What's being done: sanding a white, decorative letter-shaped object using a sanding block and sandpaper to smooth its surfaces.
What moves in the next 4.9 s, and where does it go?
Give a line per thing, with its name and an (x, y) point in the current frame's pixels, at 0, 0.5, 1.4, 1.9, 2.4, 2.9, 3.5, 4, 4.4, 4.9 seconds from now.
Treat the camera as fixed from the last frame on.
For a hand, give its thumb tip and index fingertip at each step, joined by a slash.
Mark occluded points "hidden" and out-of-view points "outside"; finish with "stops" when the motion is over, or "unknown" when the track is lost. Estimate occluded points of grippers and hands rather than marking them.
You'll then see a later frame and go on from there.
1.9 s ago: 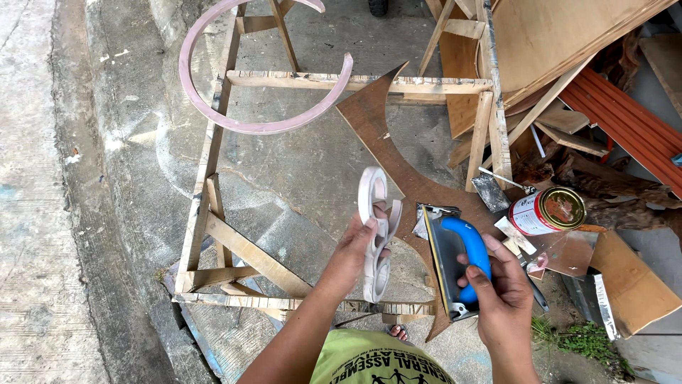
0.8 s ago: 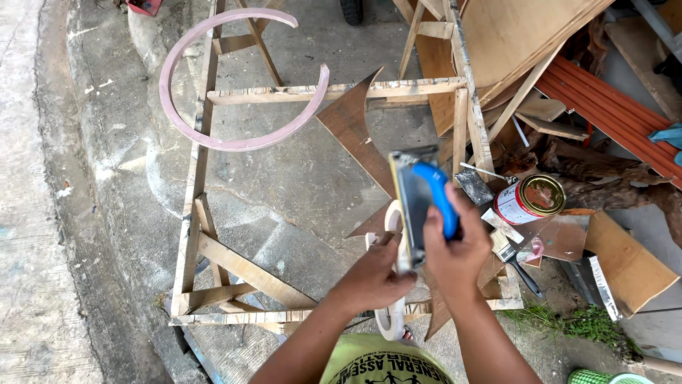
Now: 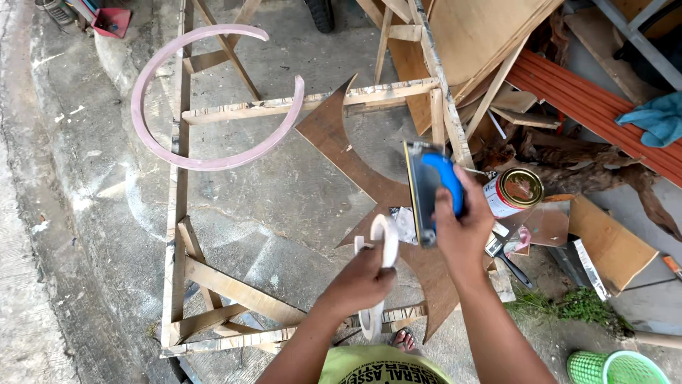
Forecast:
white decorative letter: (377, 275) (355, 269) (358, 267) (356, 245) (351, 279) (357, 287) (358, 261) (354, 255) (352, 249) (371, 249)
blue-handled sanding block: (434, 192) (403, 252) (433, 219) (412, 260) (401, 253) (406, 228) (423, 240) (416, 259) (426, 261) (431, 269)
left hand: (391, 272)/(395, 240) (383, 262)/(397, 243) (385, 249)/(385, 237) (374, 259)/(378, 250) (365, 267)/(369, 231) (377, 274)/(394, 230) (399, 270)/(406, 250) (393, 261)/(395, 240) (401, 283)/(398, 278) (400, 286)/(407, 273)
right hand: (442, 191)/(457, 167) (413, 263)/(419, 234) (445, 235)/(432, 226) (450, 219)/(404, 232) (412, 257)/(424, 221) (417, 227)/(423, 196) (428, 242)/(435, 209) (430, 258)/(435, 220) (437, 257)/(442, 221) (439, 260)/(442, 219)

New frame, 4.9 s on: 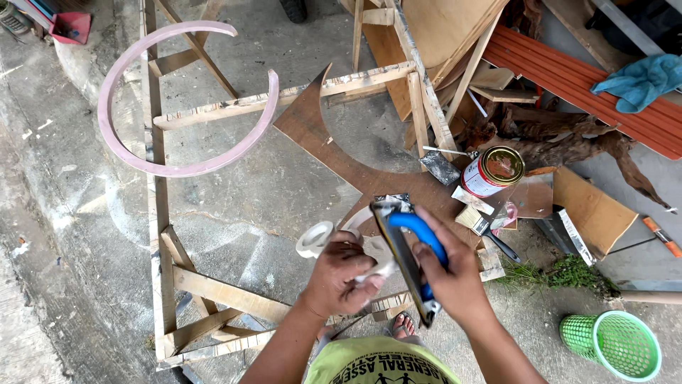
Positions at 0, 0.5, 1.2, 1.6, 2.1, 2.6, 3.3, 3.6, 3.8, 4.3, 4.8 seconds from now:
white decorative letter: (347, 244) (337, 250) (361, 259) (367, 258) (347, 257) (329, 250) (373, 226) (392, 236) (404, 239) (407, 228) (421, 216)
blue-handled sanding block: (409, 258) (481, 209) (411, 239) (420, 251) (443, 237) (440, 240) (449, 235) stops
worn dark rectangular sandpaper: (439, 167) (439, 167) (439, 167) (439, 167) (439, 167) (439, 167) (439, 167) (436, 160) (433, 167) (469, 212) (492, 219)
left hand: (380, 278)/(385, 266) (255, 247)/(292, 270) (306, 246)/(333, 234) (380, 282)/(380, 264) (366, 268)/(363, 259) (345, 263)/(339, 252) (389, 243)/(386, 233) (412, 250)/(407, 241) (423, 248)/(421, 245) (428, 239)/(418, 226) (434, 247)/(432, 247)
right hand: (418, 247)/(418, 206) (487, 214)/(511, 182) (411, 233)/(405, 229) (430, 240)/(414, 228) (437, 235)/(449, 216) (443, 232)/(447, 219) (444, 200)/(444, 187) (443, 176)/(437, 163) (445, 180)/(442, 160) (483, 214)/(480, 201) (488, 232)/(497, 222)

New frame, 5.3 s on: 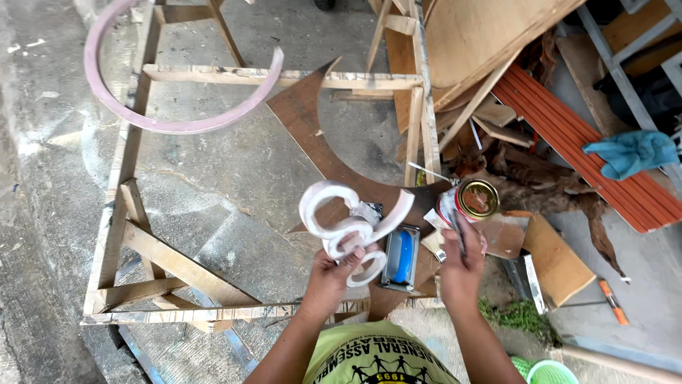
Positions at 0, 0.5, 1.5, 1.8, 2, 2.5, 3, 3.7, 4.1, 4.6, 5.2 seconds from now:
white decorative letter: (351, 231) (336, 239) (365, 239) (374, 232) (364, 230) (341, 234) (365, 229) (326, 245) (362, 243) (364, 248) (375, 252)
worn dark rectangular sandpaper: (458, 229) (408, 209) (415, 219) (415, 219) (415, 219) (415, 219) (415, 219) (422, 213) (435, 243) (409, 235) (401, 221)
black-handled paintbrush: (436, 246) (436, 246) (423, 254) (418, 257) (404, 272) hidden hidden hidden hidden hidden hidden
left hand: (365, 254)/(368, 237) (355, 251)/(349, 240) (381, 255)/(375, 242) (392, 249)/(387, 233) (383, 244)/(383, 237) (361, 248)/(352, 239) (379, 242)/(374, 237) (339, 263)/(335, 256) (373, 266)/(364, 242) (383, 264)/(383, 245) (382, 263)/(376, 257)
right hand: (450, 233)/(457, 214) (391, 239)/(404, 215) (393, 259)/(393, 253) (397, 255)/(408, 225) (392, 272)/(400, 265) (439, 226)/(444, 239) (433, 252)/(431, 240) (411, 225)/(434, 200) (436, 258)/(439, 256) (395, 241)/(411, 246) (390, 239)/(400, 238)

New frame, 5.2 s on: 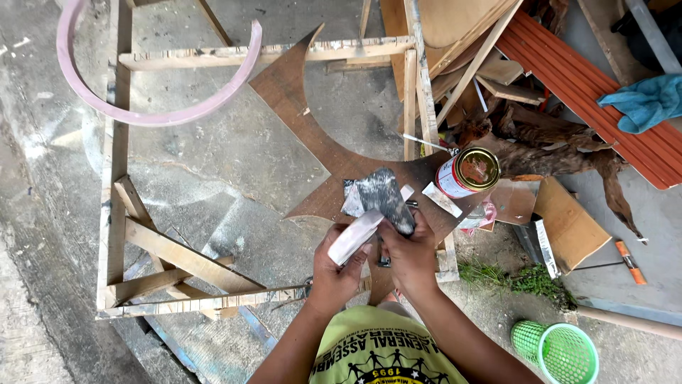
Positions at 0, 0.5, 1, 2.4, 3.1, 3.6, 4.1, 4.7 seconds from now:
white decorative letter: (359, 234) (376, 242) (359, 227) (372, 218) (379, 216) (379, 212) (376, 207) (370, 206)
worn dark rectangular sandpaper: (386, 199) (394, 199) (382, 192) (369, 192) (372, 193) (374, 183) stops
left hand: (367, 244)/(360, 239) (375, 245)/(373, 237) (367, 240)/(359, 232) (362, 233)/(363, 226) (370, 231)/(373, 224) (367, 230)/(368, 220) (372, 227)/(371, 223) (369, 232)/(363, 229)
right hand: (378, 218)/(388, 217) (384, 218)/(378, 224) (377, 211)/(375, 210) (367, 208)/(366, 211) (371, 208)/(373, 216) (370, 196)/(373, 203) (378, 195)/(375, 199) (378, 198)/(377, 204)

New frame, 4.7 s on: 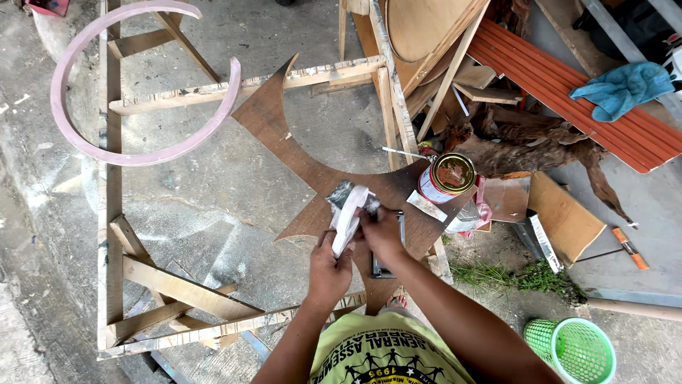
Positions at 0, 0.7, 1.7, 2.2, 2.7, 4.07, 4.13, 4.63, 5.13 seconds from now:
white decorative letter: (350, 221) (335, 220) (328, 220) (331, 221) (334, 222) (342, 224) (343, 228) (283, 224) (303, 224)
worn dark rectangular sandpaper: (353, 199) (356, 202) (354, 208) (356, 205) (360, 200) (362, 204) (366, 207) (376, 221) (382, 169)
left hand: (351, 246)/(345, 243) (344, 242)/(341, 234) (339, 243)/(334, 226) (340, 246)/(333, 228) (341, 249)/(335, 230) (345, 251)/(337, 248) (345, 250)/(337, 247) (306, 237)/(297, 231) (321, 234)/(316, 219)
right hand: (359, 212)/(359, 218) (360, 209)/(357, 219) (347, 228)/(352, 238) (353, 221)/(357, 233) (365, 213)/(372, 230) (362, 220)/(368, 236) (362, 220)/(367, 235) (374, 225)/(383, 248) (420, 216)/(435, 218)

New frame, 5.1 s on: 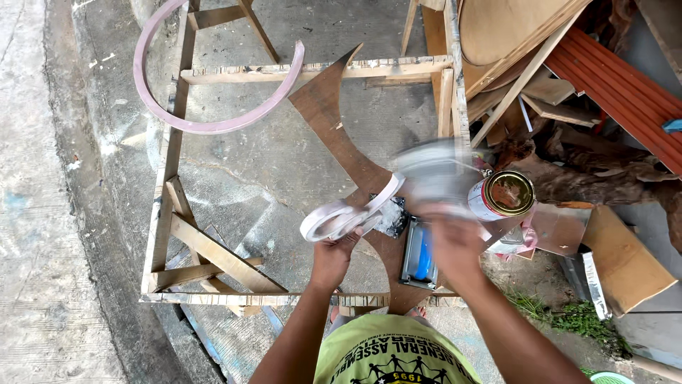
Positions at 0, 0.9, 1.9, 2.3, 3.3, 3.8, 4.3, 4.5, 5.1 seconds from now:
white decorative letter: (346, 217) (329, 206) (361, 217) (361, 235) (392, 268) (397, 258) (395, 244) (394, 246) (399, 251)
worn dark rectangular sandpaper: (437, 176) (421, 202) (434, 215) (437, 222) (427, 223) (421, 211) (423, 195) (403, 206) (408, 202)
left hand: (362, 230)/(359, 213) (351, 221)/(343, 200) (374, 240)/(365, 215) (381, 247)/(370, 230) (398, 259)/(391, 249) (400, 249)/(389, 257) (392, 243)/(382, 258) (393, 246)/(383, 259) (390, 253)/(389, 261)
right hand: (469, 231)/(484, 237) (422, 237)/(423, 236) (456, 226)/(451, 231) (423, 250)/(436, 247) (410, 225)/(416, 228) (404, 212)/(416, 224) (406, 208)/(418, 218) (405, 205)/(415, 212) (391, 213)/(406, 207)

